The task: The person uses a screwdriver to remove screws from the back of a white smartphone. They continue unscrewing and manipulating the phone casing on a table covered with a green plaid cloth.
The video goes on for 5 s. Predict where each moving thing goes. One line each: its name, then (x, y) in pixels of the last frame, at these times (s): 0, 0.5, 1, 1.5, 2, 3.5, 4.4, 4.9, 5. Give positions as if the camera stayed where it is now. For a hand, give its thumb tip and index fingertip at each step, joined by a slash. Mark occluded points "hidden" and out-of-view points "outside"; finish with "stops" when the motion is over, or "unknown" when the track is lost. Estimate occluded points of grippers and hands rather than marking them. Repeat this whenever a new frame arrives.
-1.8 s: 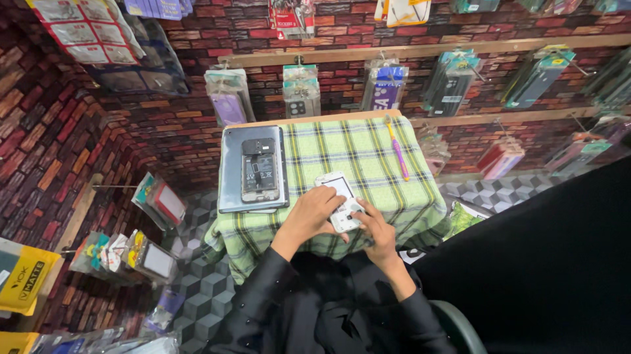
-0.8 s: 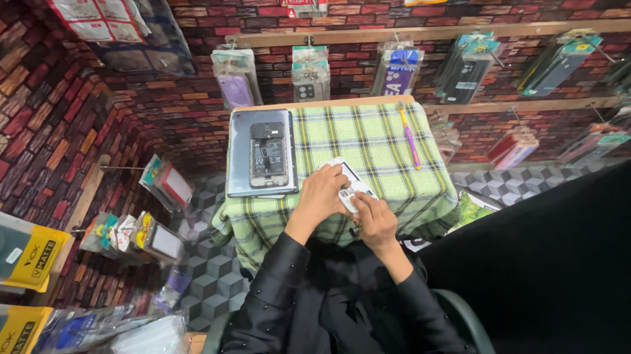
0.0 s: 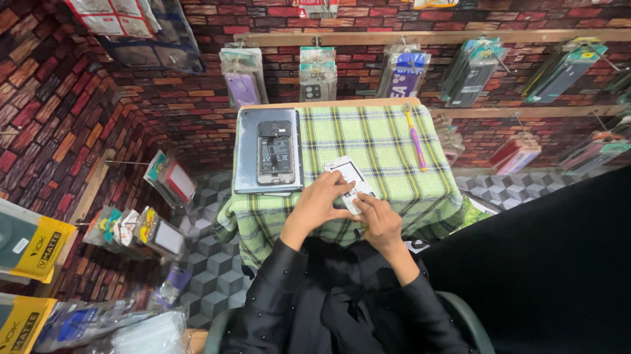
green and black screwdriver: hidden (413, 245) (380, 252) (383, 248) (385, 246) (384, 243) (413, 177) (404, 169) (401, 170)
left hand: (352, 216)/(354, 184) (354, 221)/(354, 184) (353, 222)/(353, 185) (354, 222)/(354, 185) (354, 216)/(354, 184) (361, 218)/(357, 183) (363, 208)/(351, 176) stops
right hand: (353, 212)/(358, 200) (422, 238)/(392, 230) (372, 250)/(369, 232) (381, 229)/(370, 227) (378, 227)/(371, 222) (376, 225)/(375, 222) (400, 183)/(414, 164) (393, 176)/(436, 143) (390, 176)/(429, 144)

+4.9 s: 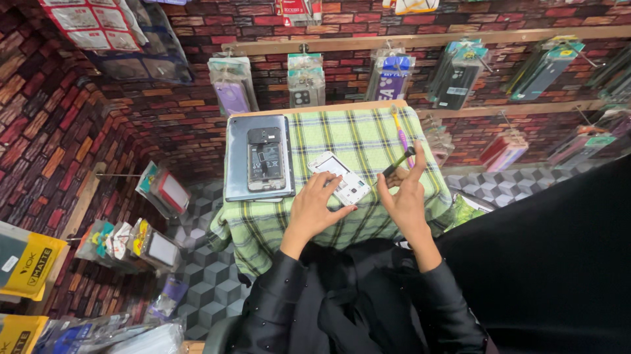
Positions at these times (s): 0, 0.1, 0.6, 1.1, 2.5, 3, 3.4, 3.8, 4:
green and black screwdriver: (392, 168) (389, 169) (386, 168) (387, 168) (386, 164) (380, 166) stops
right hand: (381, 175)/(422, 142) (379, 176)/(415, 143) (376, 174)/(410, 142) (377, 174)/(411, 143) (377, 167)/(396, 144) (375, 169)/(391, 144) stops

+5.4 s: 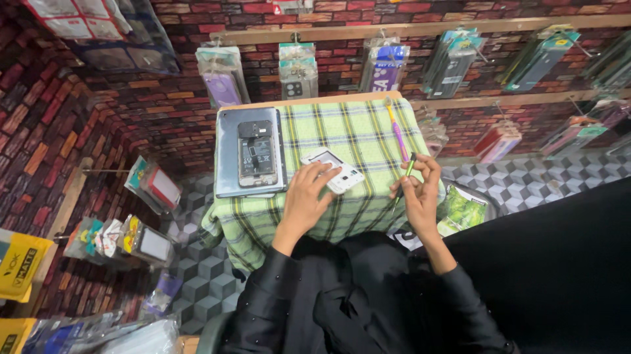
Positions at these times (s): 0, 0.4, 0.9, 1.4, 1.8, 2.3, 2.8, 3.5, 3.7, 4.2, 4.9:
white smartphone: (332, 170) (347, 160) (349, 170) (351, 171) (350, 171) (350, 171) (355, 166) (320, 153) (315, 155) (319, 161) (327, 160)
green and black screwdriver: (404, 180) (401, 177) (409, 177) (411, 179) (415, 181) (405, 182) (422, 173) (404, 176) (402, 177) stops
left hand: (334, 194)/(338, 170) (349, 151)/(348, 146) (376, 160)/(369, 149) (377, 162)/(369, 154) (377, 162)/(369, 154) (376, 162)/(368, 154) (391, 180)/(377, 141) (319, 148)/(322, 116) (289, 140)/(318, 111) (299, 133)/(335, 119) (308, 132)/(318, 140)
right hand: (404, 178)/(418, 156) (397, 187)/(390, 171) (406, 189)/(397, 171) (403, 197)/(390, 172) (405, 194)/(391, 172) (405, 197)/(389, 176) (408, 193)/(406, 165) (399, 194)/(389, 169) stops

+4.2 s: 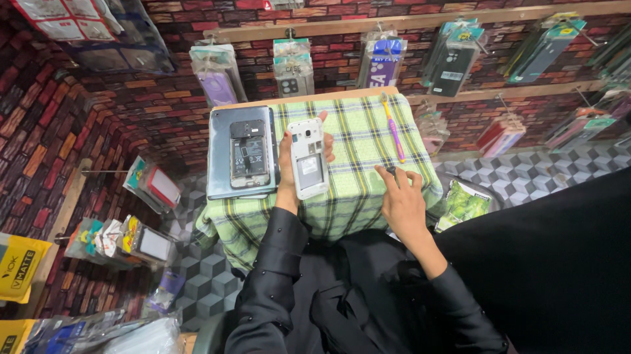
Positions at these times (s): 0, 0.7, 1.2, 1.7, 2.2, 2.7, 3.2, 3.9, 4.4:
white smartphone: (309, 159) (319, 158) (321, 156) (324, 165) (327, 167) (329, 171) stops
green and black screwdriver: (392, 176) (392, 177) (391, 180) (383, 119) (378, 110) (374, 115) stops
left hand: (287, 132)/(325, 116) (298, 130)/(310, 138) (308, 133)/(305, 128) (313, 152)/(323, 132) (323, 157)/(323, 121) (326, 158)/(325, 124) (330, 159)/(315, 116) (332, 160)/(322, 120) (347, 159)/(338, 132)
right hand: (390, 192)/(378, 166) (390, 193)/(376, 167) (390, 193)/(373, 169) (376, 119)/(401, 86) (374, 116)/(397, 86) (368, 120)/(394, 91) (365, 124)/(390, 94) stops

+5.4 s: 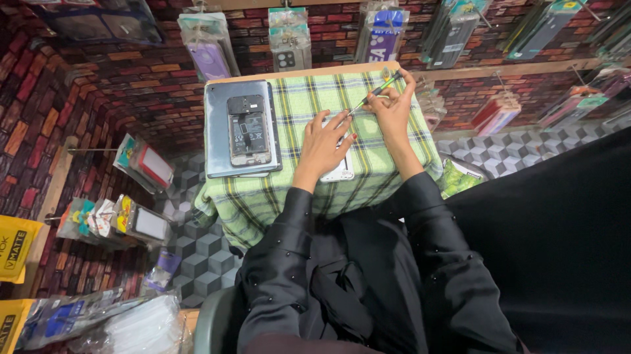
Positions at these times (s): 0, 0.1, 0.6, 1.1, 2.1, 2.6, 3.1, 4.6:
green and black screwdriver: (377, 92) (376, 92) (370, 94) (365, 94) (363, 96) (346, 95) stops
left hand: (353, 138)/(349, 120) (353, 139)/(348, 121) (330, 125)/(337, 117) (327, 129)/(335, 110) (330, 129)/(337, 117) (330, 130)/(332, 109) stops
right hand: (371, 96)/(400, 70) (371, 96)/(400, 71) (367, 97)/(394, 69) (358, 102)/(384, 69) (357, 103)/(383, 68) (342, 102)/(354, 69) (344, 98)/(343, 74) (343, 106)/(353, 71)

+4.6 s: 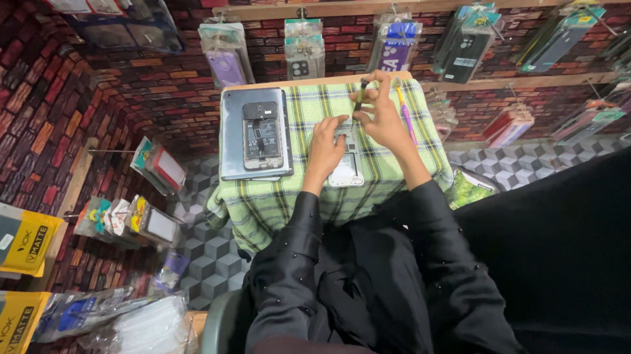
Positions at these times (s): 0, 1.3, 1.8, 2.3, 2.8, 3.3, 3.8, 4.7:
green and black screwdriver: (359, 101) (377, 103) (376, 105) (377, 105) (380, 105) (376, 108) stops
left hand: (342, 137)/(346, 117) (341, 135)/(346, 122) (339, 135)/(346, 123) (347, 136)/(345, 130) (348, 134)/(344, 130) stops
right hand: (355, 115)/(366, 81) (368, 109)/(396, 85) (370, 108)/(397, 85) (369, 108)/(397, 85) (371, 106)/(400, 86) (370, 108)/(398, 86) (370, 108)/(399, 85) (365, 109)/(395, 84)

